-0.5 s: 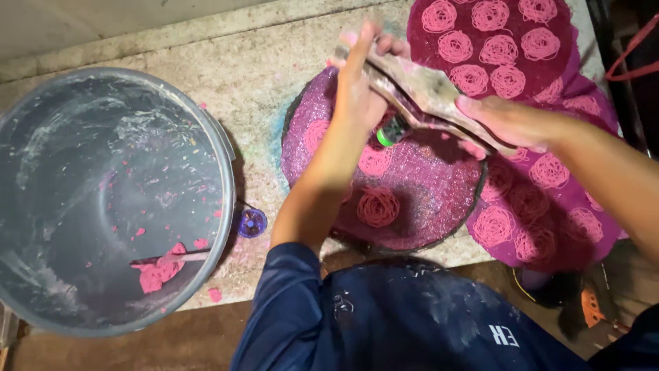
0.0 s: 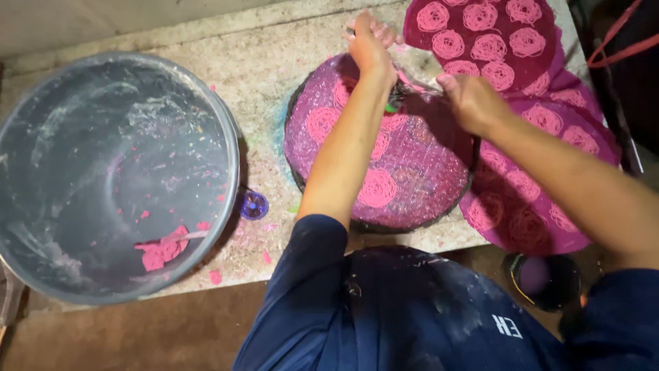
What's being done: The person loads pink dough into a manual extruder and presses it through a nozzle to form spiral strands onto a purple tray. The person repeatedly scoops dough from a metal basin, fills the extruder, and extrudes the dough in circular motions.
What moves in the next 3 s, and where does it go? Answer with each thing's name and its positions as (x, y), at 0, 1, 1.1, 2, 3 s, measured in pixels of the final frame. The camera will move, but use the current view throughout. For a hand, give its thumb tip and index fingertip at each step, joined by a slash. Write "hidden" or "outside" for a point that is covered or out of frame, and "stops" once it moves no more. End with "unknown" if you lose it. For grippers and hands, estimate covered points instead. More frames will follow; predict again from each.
wooden manual dough extruder: (412, 87) (423, 243) (415, 260) (359, 187) (307, 198)
left hand: (366, 15)/(371, 31) (431, 241)/(446, 202) (410, 251)/(427, 215) (345, 224)/(355, 222) (302, 232)/(317, 225)
right hand: (442, 76)/(452, 105) (473, 257)/(480, 205) (476, 286)/(453, 214) (432, 189)/(445, 168) (361, 201)/(355, 207)

